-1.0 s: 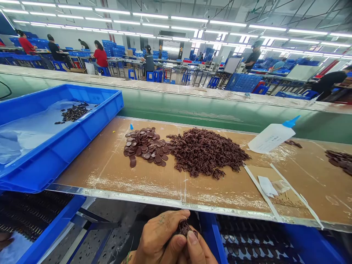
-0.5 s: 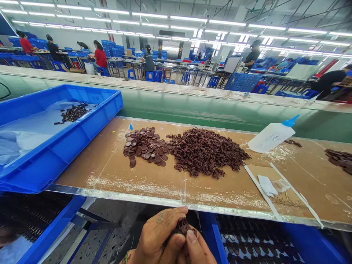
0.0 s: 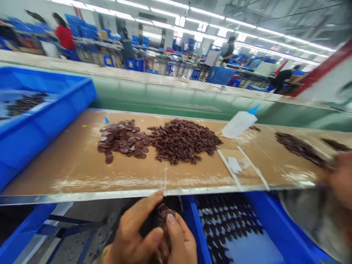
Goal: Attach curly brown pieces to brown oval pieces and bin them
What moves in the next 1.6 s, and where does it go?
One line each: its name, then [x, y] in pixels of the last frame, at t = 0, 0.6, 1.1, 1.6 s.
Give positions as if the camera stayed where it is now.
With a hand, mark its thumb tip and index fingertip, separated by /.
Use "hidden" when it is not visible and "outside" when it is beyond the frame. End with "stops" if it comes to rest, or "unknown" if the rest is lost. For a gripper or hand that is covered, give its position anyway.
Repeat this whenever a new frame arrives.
brown oval piece with curly piece attached: [163, 213] [248, 258] [232, 253] [235, 249]
left hand: [160, 229]/[162, 197] [134, 182]/[136, 179] [134, 185]/[136, 181] [133, 185]/[136, 181]
right hand: [170, 211]/[159, 217] [249, 252]/[251, 262] [231, 242]/[232, 251] [236, 240]/[237, 251]

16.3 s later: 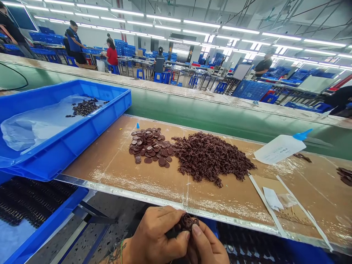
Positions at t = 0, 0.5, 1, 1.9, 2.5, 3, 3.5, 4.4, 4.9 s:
brown oval piece: [183, 222] [183, 224] [203, 241] outside outside outside hidden hidden hidden
curly brown piece: [190, 221] [189, 224] [201, 237] outside outside outside hidden hidden hidden
curly brown piece: hidden hidden hidden hidden hidden hidden hidden [304, 214] [314, 208]
left hand: [182, 228]/[190, 226] [184, 230]/[193, 224] [187, 241]/[189, 225] [156, 196]/[156, 194] [158, 197]/[158, 196] [158, 196]/[158, 195] [151, 166]/[154, 159] [163, 162]/[163, 157] [163, 162]/[161, 162]

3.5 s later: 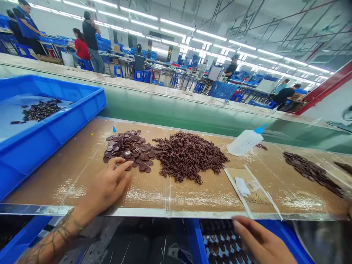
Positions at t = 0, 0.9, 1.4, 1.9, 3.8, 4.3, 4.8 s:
brown oval piece: hidden hidden hidden [137, 169] [169, 221] [159, 214] [144, 197]
curly brown piece: hidden [265, 198] [271, 190] [263, 188] hidden hidden [262, 205]
left hand: [129, 175]/[133, 167] [144, 168]/[144, 162] [144, 168]/[141, 168] [142, 166]/[141, 168] [172, 222]/[178, 218] [162, 215]/[167, 205] [146, 201]/[148, 195]
right hand: [226, 213]/[223, 213] [259, 197]/[257, 197] [267, 182]/[271, 191] [261, 181]/[266, 190] unknown

